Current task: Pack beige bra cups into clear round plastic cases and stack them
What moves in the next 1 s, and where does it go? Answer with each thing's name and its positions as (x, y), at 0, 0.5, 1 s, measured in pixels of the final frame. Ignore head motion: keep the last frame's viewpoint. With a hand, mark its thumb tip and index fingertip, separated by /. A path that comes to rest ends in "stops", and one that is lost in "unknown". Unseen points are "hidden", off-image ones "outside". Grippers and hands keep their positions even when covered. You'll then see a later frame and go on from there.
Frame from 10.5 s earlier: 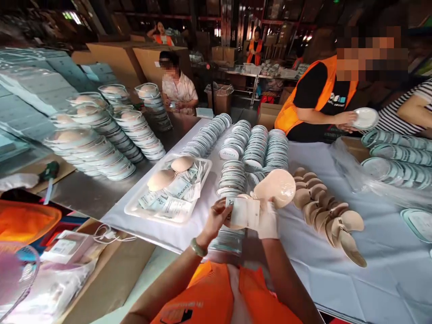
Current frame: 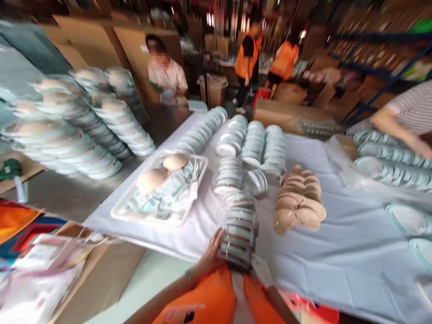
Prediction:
left hand: (223, 263)/(223, 232) (220, 263)/(220, 245) (224, 262)/(225, 242)

